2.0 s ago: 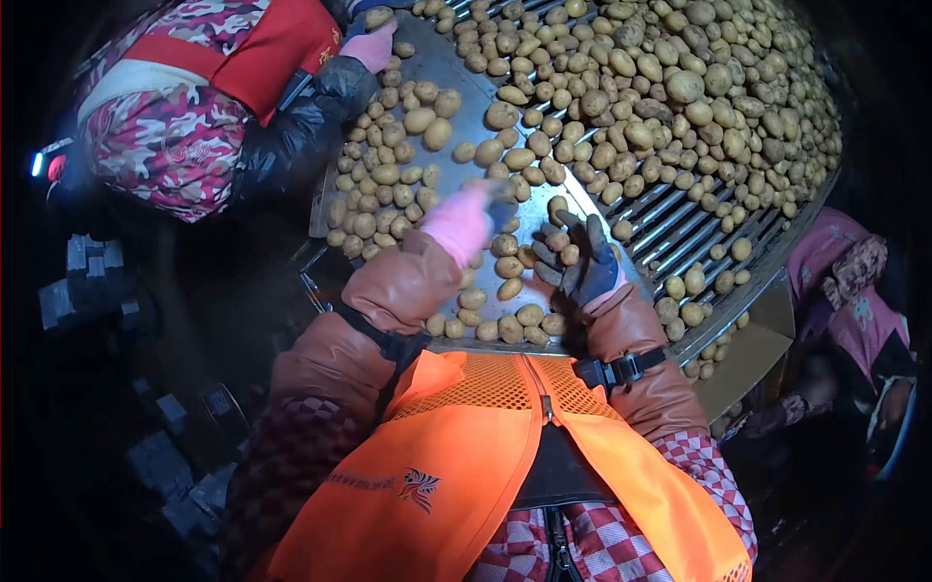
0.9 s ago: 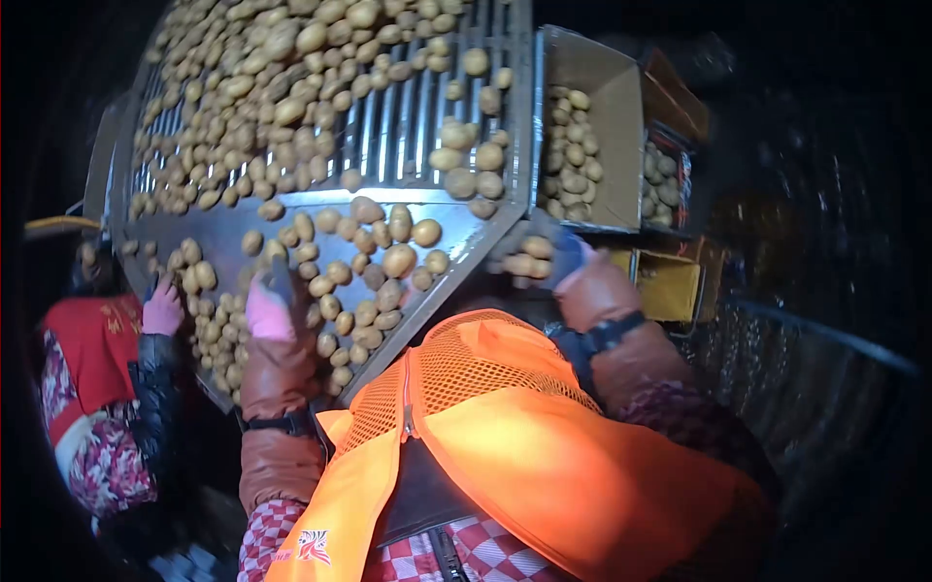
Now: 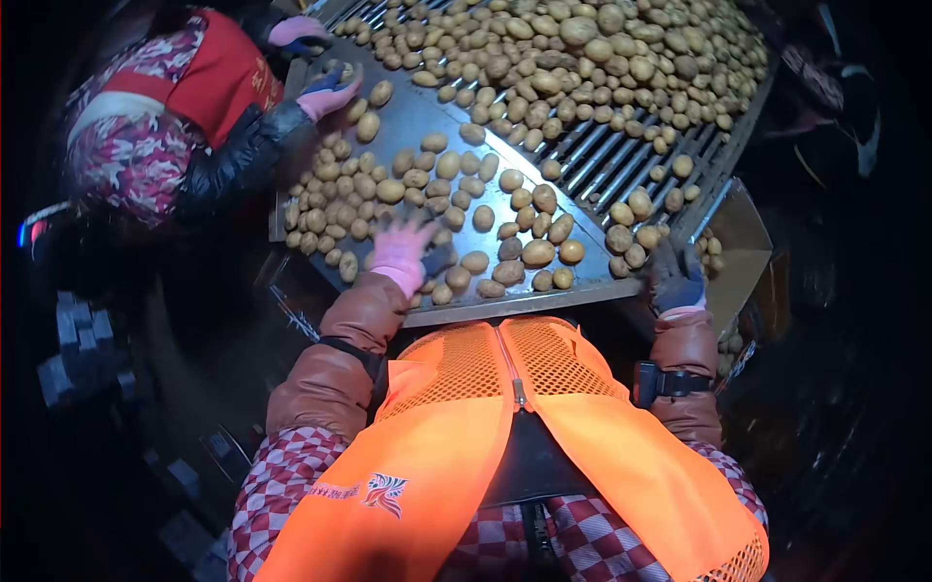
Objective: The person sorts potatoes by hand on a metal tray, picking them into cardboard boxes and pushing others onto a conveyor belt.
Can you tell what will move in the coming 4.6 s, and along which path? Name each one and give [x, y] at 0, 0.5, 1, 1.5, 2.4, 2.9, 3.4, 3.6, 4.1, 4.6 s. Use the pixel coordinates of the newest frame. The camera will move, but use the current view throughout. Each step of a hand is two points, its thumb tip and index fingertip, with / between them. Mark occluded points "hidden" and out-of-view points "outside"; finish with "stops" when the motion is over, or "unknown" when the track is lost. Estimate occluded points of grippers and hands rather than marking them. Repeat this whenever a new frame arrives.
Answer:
round brown potato: hidden hidden hidden hidden hidden hidden [499, 136] [546, 157] [558, 191] [558, 191]
left hand: [439, 250]/[437, 227] [391, 250]/[379, 238] [447, 207]/[438, 180] [409, 243]/[413, 218] [414, 200]/[414, 176] [404, 263]/[413, 238] [402, 239]/[395, 218] [434, 199]/[425, 173] [404, 268]/[397, 254] [383, 257]/[383, 233]
right hand: [690, 247]/[669, 235] [546, 222]/[551, 198] [524, 221]/[531, 190] [482, 250]/[501, 200] [461, 232]/[460, 205] [497, 82]/[510, 54] [488, 135]/[480, 119] [561, 134]/[530, 126] [613, 202]/[605, 195] [477, 245]/[477, 239]

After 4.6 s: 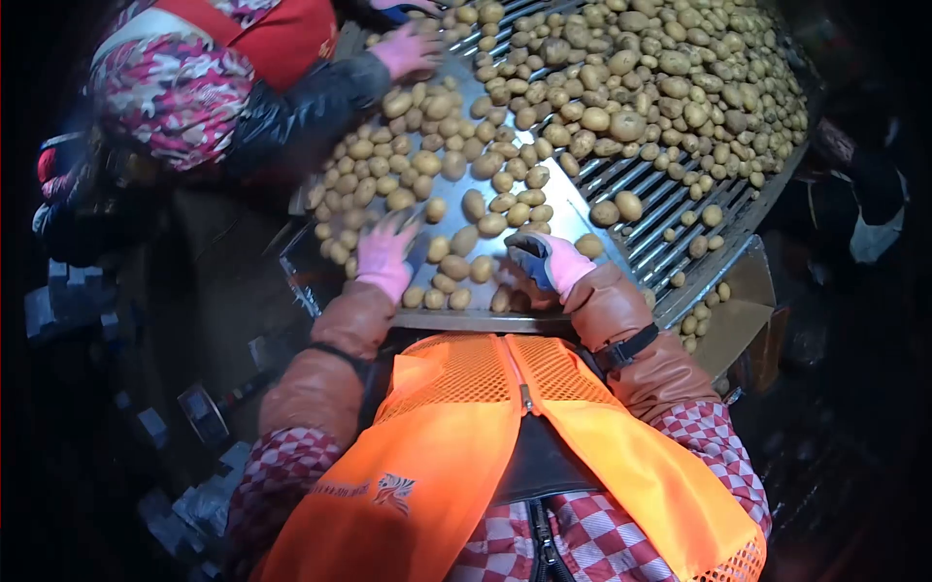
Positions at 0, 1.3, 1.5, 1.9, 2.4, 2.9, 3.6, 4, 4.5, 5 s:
handful of large yellow potatoes: hidden hidden hidden hidden [614, 221] [602, 222] [583, 223] [715, 326] hidden hidden
left hand: [413, 245]/[419, 220] [490, 167]/[489, 145] [504, 248]/[512, 222] [437, 268]/[432, 248] [432, 208]/[434, 183] [467, 222]/[486, 193] [500, 156]/[514, 135] [432, 226]/[427, 201] [482, 285]/[497, 264] [391, 252]/[393, 233]
right hand: [517, 251]/[515, 246] [713, 382]/[720, 374] [713, 346]/[711, 326] [572, 294]/[567, 281] [637, 205]/[612, 192] [569, 158]/[573, 121] [635, 204]/[585, 183] [733, 326]/[721, 302] [615, 250]/[604, 234] [567, 165]/[586, 144]

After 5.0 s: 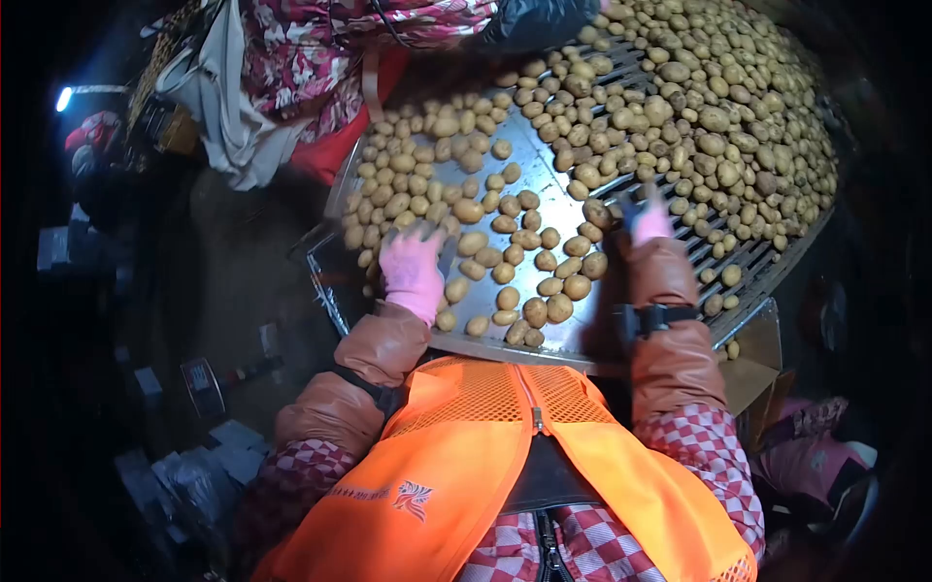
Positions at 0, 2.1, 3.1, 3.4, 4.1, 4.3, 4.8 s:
oval tan potato: hidden [610, 220] [691, 354] [706, 377] hidden hidden hidden
left hand: [436, 250]/[442, 233] [490, 251]/[490, 229] [516, 296]/[514, 271] [545, 316]/[543, 288] [547, 321]/[551, 296] [496, 302]/[496, 275] [511, 276]/[517, 253]
right hand: [609, 202]/[628, 187] [609, 237]/[610, 206] [712, 356]/[685, 342] [726, 373]/[702, 365] [669, 327]/[649, 312] [654, 316]/[639, 307] [539, 297]/[547, 276]

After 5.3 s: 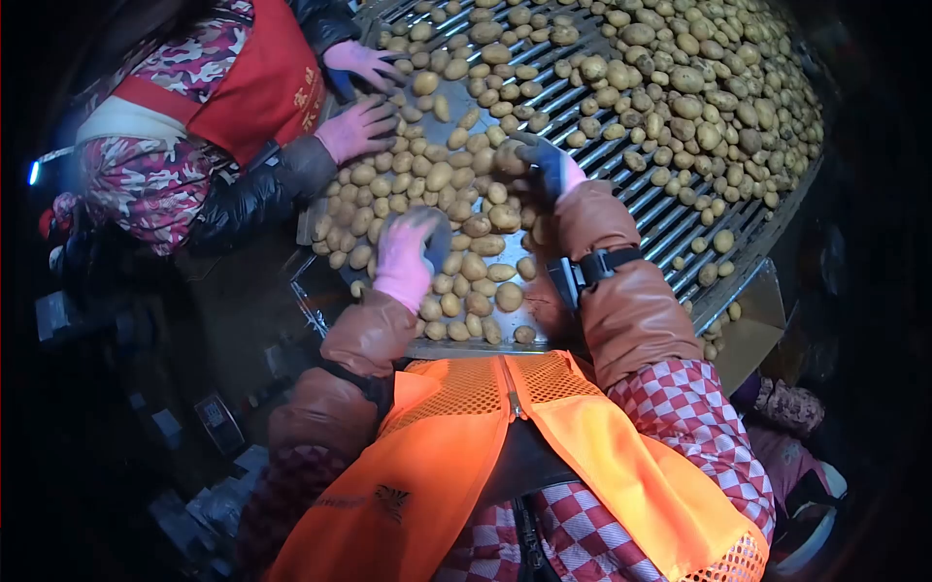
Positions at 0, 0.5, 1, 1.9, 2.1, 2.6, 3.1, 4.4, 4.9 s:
large blemished potato: [511, 157] [625, 263] [717, 396] [673, 349] [642, 315] [603, 254] [567, 260] [503, 87] hidden
left hand: [436, 237]/[435, 219] [506, 274]/[498, 244] [516, 266]/[508, 232] [488, 289]/[484, 252] [419, 296]/[408, 278] [405, 262]/[403, 249] [471, 278]/[480, 251] [507, 176]/[502, 150] [475, 257]/[465, 231]
right hand: [518, 148]/[507, 138] [641, 252]/[614, 239] [711, 385]/[726, 387] [699, 331]/[673, 323] [655, 284]/[635, 283] [612, 231]/[593, 229] [573, 231]/[558, 227] [582, 136]/[561, 132] [581, 189]/[600, 162]

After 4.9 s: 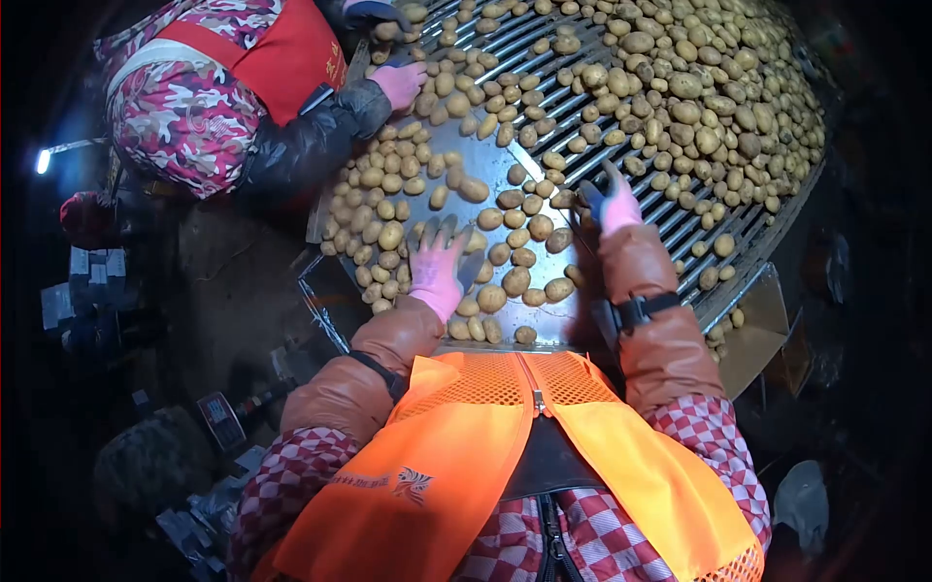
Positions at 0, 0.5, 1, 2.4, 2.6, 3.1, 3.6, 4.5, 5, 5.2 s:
left hand: [475, 255]/[467, 228] [368, 200]/[371, 169] [375, 234]/[378, 218] [507, 293]/[514, 277] [470, 286]/[473, 270] [571, 288]/[583, 281] [591, 213]/[594, 206] [645, 299]/[652, 278] [452, 168]/[434, 146] [504, 261]/[497, 228]
right hand: [585, 190]/[606, 163] [548, 287]/[541, 267] [544, 320]/[542, 305] [620, 306]/[618, 294] [625, 307]/[622, 292] [671, 365]/[650, 359] [676, 301]/[686, 277] [680, 366]/[671, 352] [714, 446]/[712, 431] [689, 373]/[684, 357]

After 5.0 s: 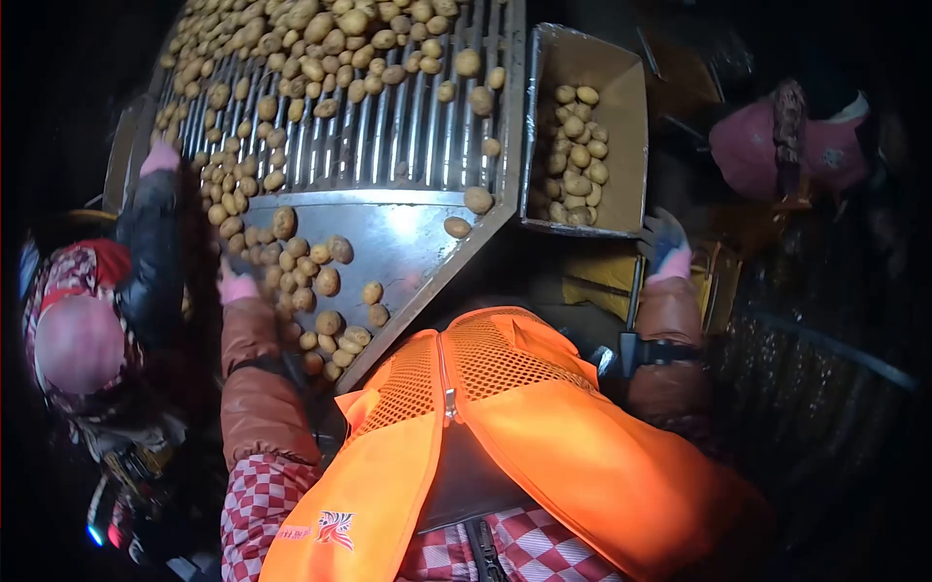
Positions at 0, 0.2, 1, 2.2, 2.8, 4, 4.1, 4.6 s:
handful of small potatoes: hidden hidden hidden hidden [373, 242] [313, 234] [322, 228] [316, 255]
left hand: [241, 258]/[223, 256] [311, 280]/[286, 265] [269, 274]/[245, 260] [292, 327]/[275, 316] [275, 371]/[269, 360] [268, 319]/[266, 306] [261, 322]/[260, 310] [265, 245]/[264, 218]
right hand: [672, 220]/[657, 207] [539, 190]/[524, 183] [406, 226]/[399, 215] [444, 203]/[440, 207] [366, 235]/[366, 197] [288, 213]/[291, 234] [295, 207]/[299, 225] [309, 239]/[309, 231]

